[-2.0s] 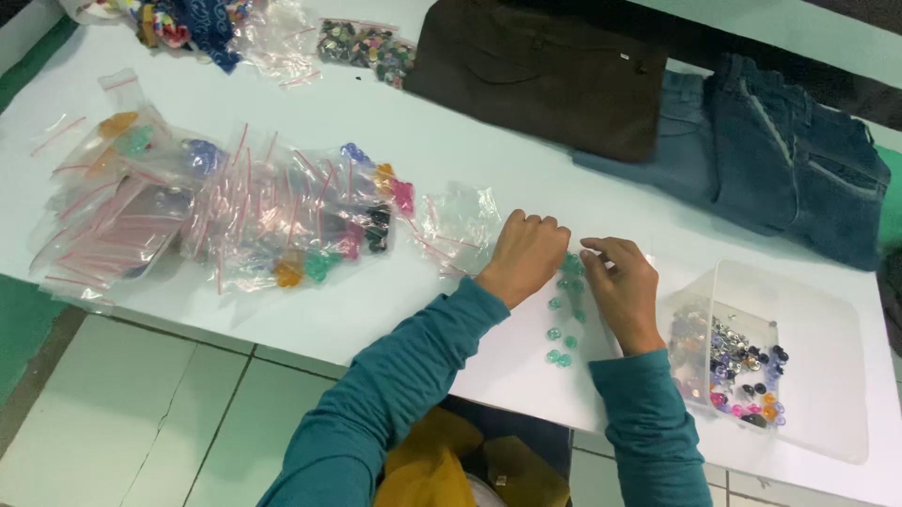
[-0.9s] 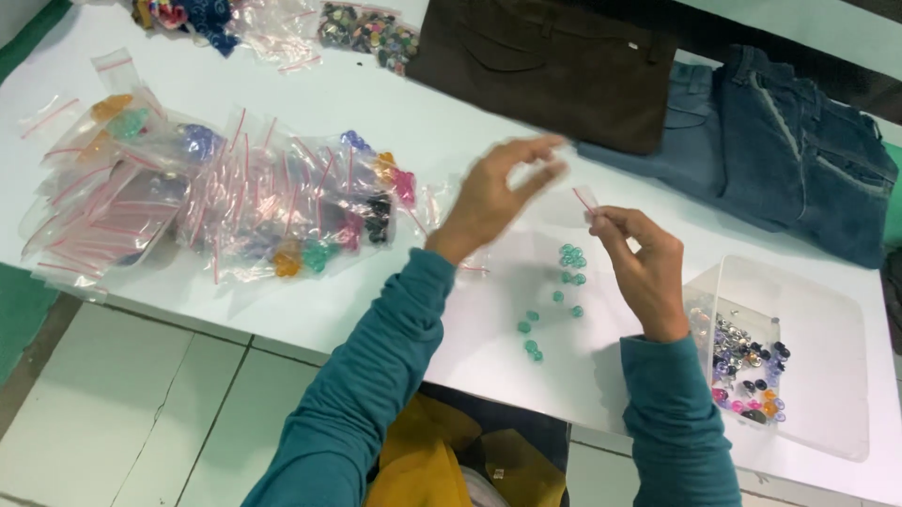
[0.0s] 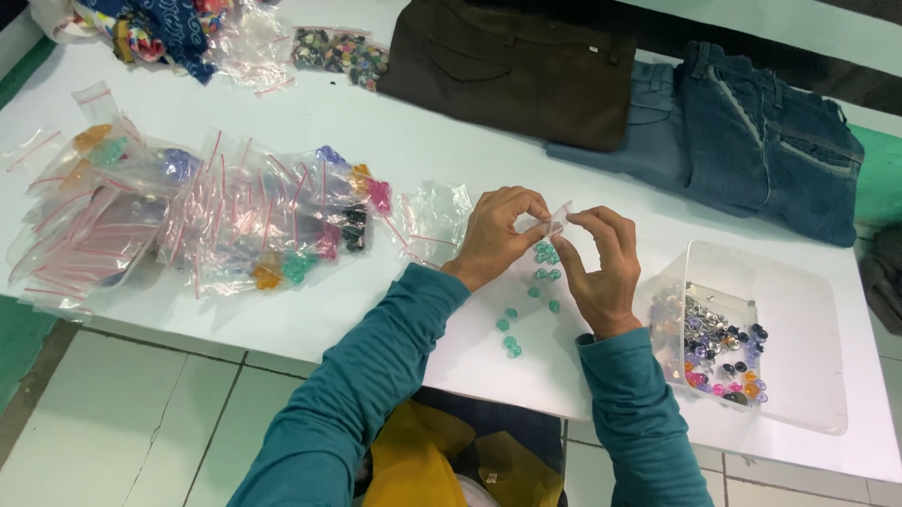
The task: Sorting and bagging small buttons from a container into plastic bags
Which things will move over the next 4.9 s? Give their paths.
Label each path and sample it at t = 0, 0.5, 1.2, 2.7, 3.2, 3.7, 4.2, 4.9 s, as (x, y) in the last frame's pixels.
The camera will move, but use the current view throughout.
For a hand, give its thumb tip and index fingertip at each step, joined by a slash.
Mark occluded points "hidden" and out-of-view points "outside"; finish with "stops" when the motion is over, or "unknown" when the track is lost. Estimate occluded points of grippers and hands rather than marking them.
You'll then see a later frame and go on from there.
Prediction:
small clear zip bag with red seal: (554, 225) (549, 233) (538, 217) (533, 218) (523, 217) (531, 228) (514, 201) (532, 224)
bunch of translucent green buttons: (544, 251) (544, 251) (544, 251) (544, 251) (541, 262) (534, 220) hidden hidden
few translucent green buttons: (547, 275) (547, 275) (547, 275) (547, 275) (547, 275) (547, 275) (526, 273) hidden
left hand: (554, 227)/(546, 221) (548, 230)/(545, 226) (564, 239)/(560, 195) (553, 244)/(552, 197) (543, 242)/(543, 193) (549, 248)/(551, 204) (534, 224)/(529, 176) (546, 245)/(548, 203)
right hand: (557, 233)/(571, 213) (538, 248)/(553, 224) (596, 225)/(587, 211) (563, 244)/(566, 233) (543, 255)/(539, 247) (559, 229)/(562, 211) (526, 274)/(521, 262) (556, 235)/(558, 220)

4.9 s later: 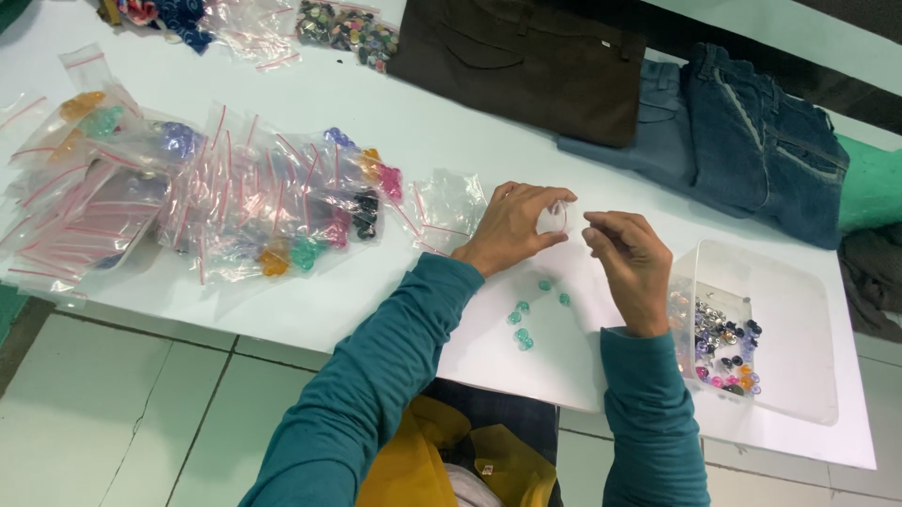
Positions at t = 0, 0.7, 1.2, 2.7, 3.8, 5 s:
small clear zip bag with red seal: (554, 217) (547, 215) (558, 210) (543, 194) (565, 226) (553, 205)
small cluster of translucent green buttons: (521, 335) (521, 335) (521, 335) (524, 335) (591, 228) hidden
left hand: (567, 239)/(572, 196) (561, 240)/(568, 196) (577, 236)/(582, 191) (561, 222)/(561, 176) (592, 257)/(588, 205) (578, 229)/(569, 185)
right hand: (585, 229)/(588, 214) (562, 272)/(559, 255) (584, 250)/(585, 236) (522, 362)/(506, 325) (602, 244)/(606, 227) (596, 260)/(575, 220)

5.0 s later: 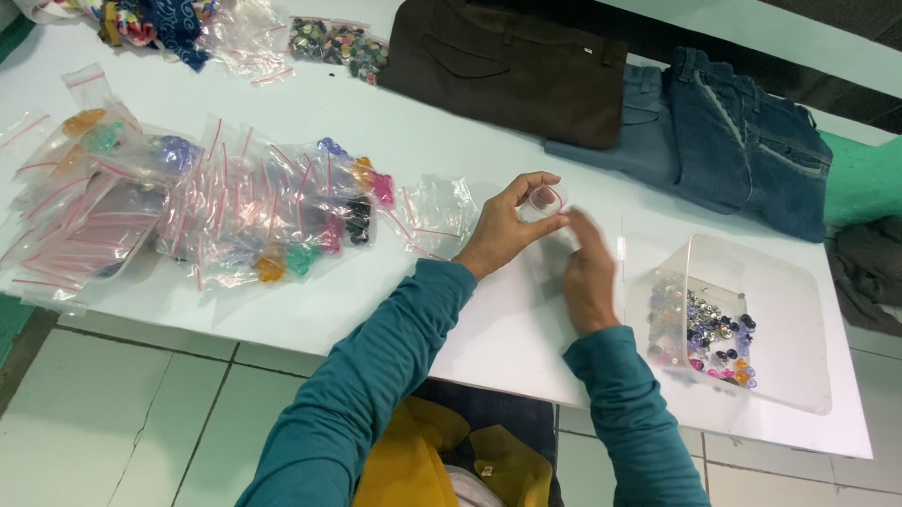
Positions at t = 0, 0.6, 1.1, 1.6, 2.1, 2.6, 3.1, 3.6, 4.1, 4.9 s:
small clear zip bag with red seal: (543, 201) (546, 206) (558, 199) (573, 183) (572, 200) (575, 209) (572, 215) (565, 197) (572, 204) (567, 204)
left hand: (568, 224)/(557, 181) (573, 230)/(562, 182) (561, 210)/(529, 155) (550, 212)/(545, 188) (554, 204)/(551, 202) (559, 217)/(551, 220) (566, 234)/(557, 234) (560, 214)/(553, 212) (561, 207)/(560, 204) (561, 216)/(556, 216)
right hand: (588, 254)/(565, 216) (611, 202)/(627, 171) (561, 205)/(553, 198) (553, 217)/(567, 190) (563, 213)/(565, 201) (573, 211)/(571, 206) (581, 209)/(573, 205) (566, 215)/(566, 205) (575, 215)/(574, 214) (567, 215)/(567, 213)

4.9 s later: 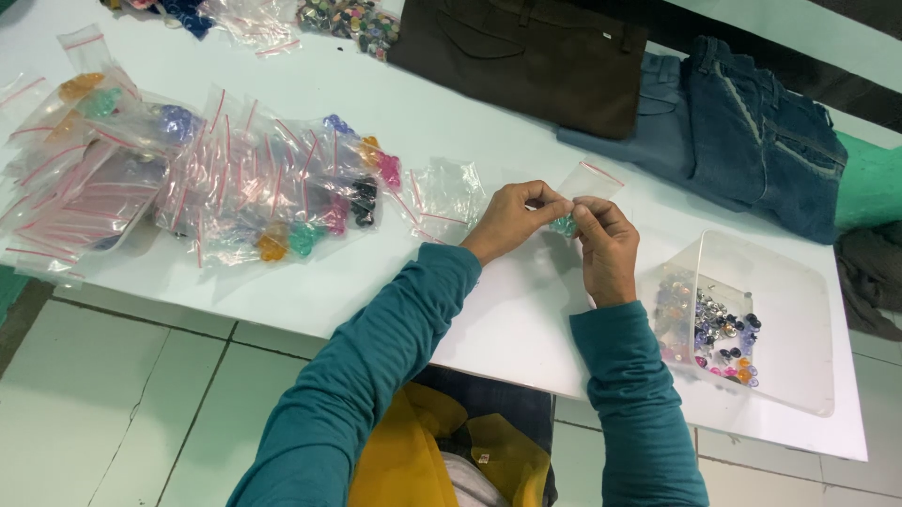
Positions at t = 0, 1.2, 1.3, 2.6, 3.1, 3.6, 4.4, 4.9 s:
small clear zip bag with red seal: (581, 194) (567, 210) (568, 214) (483, 173) (358, 136) stops
left hand: (571, 206)/(565, 206) (571, 203)/(569, 198) (575, 208)/(573, 199) (450, 110)/(449, 88) (321, 86)/(314, 61) (636, 189)/(654, 171) (670, 284)/(669, 288) (691, 272)/(687, 278)
right hand: (577, 205)/(577, 203) (592, 202)/(595, 192) (595, 203)/(595, 199) (474, 173)/(477, 166) (361, 164)/(352, 134) (670, 280)/(676, 248) (716, 321)/(704, 316) (712, 303)/(715, 303)

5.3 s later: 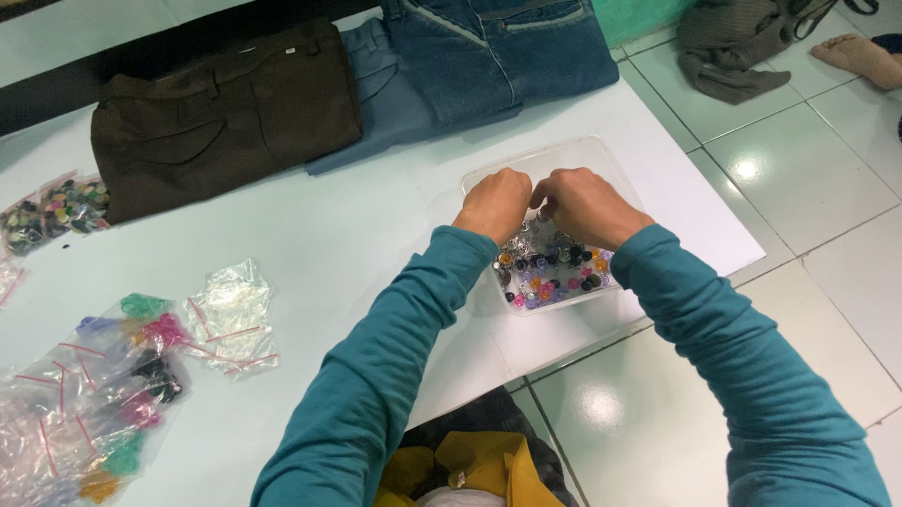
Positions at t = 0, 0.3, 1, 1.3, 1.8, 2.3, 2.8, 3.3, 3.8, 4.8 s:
round dark metal button: hidden hidden (530, 200) (515, 200) (500, 209) (512, 225) (466, 248) (424, 270) (385, 290) (377, 275)
round silver metal button: hidden hidden (542, 197) (541, 196) (540, 201) (554, 198) (565, 195) (554, 203) (402, 280) (386, 287)
left hand: (509, 200)/(513, 206) (517, 203)/(518, 207) (527, 206)/(526, 206) (503, 201)/(506, 200) (489, 214)/(493, 211) (503, 227)/(508, 222) (540, 222)/(542, 225) (536, 221)/(535, 221) (374, 292)/(378, 289) (508, 220)/(507, 220)
right hand: (544, 208)/(540, 207) (549, 215)/(544, 212) (547, 193)/(546, 199) (551, 195)/(546, 201) (546, 206)/(546, 199) (573, 213)/(576, 216) (574, 199)/(572, 200) (561, 200)/(560, 200) (405, 280)/(404, 273) (520, 245)/(532, 243)

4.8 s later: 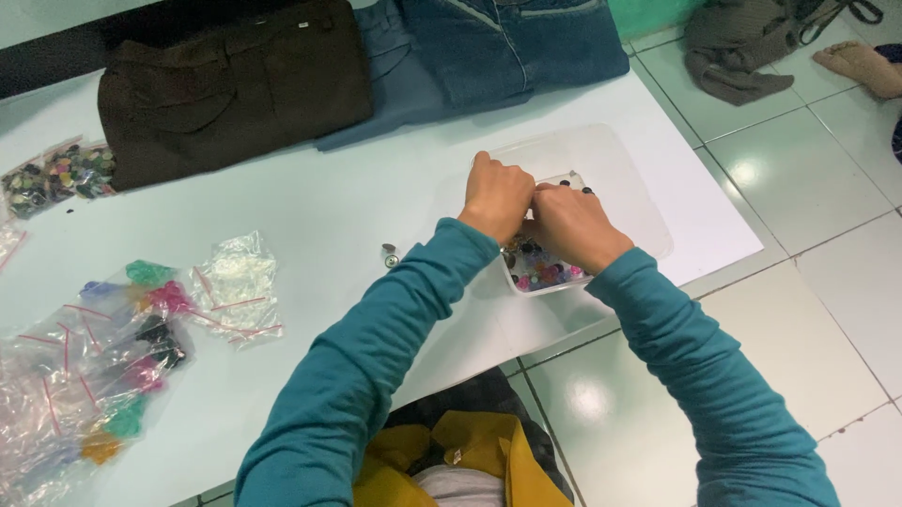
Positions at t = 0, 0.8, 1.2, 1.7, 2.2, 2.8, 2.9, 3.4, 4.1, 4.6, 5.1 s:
small metal button: hidden hidden hidden hidden (514, 199) (521, 186) (516, 189) (512, 190) (493, 182) (395, 280) hidden
small metal button: hidden hidden hidden hidden hidden hidden hidden hidden (526, 234) (416, 287) hidden
left hand: (513, 201)/(513, 202) (507, 190)/(508, 193) (506, 195)/(510, 199) (508, 189)/(508, 195) (504, 194)/(503, 196) (518, 182)/(521, 183) (515, 185)/(517, 186) (507, 190)/(510, 194) (488, 183)/(495, 185) (393, 277)/(390, 280) (414, 235)/(420, 233)
right hand: (525, 225)/(537, 224) (541, 215)/(537, 210) (536, 215)/(527, 205) (534, 220)/(529, 201) (532, 221)/(520, 224) (531, 217)/(520, 218) (543, 207)/(530, 208) (544, 214)/(536, 215) (537, 231)/(545, 226) (424, 283)/(428, 282) (489, 234)/(483, 226)

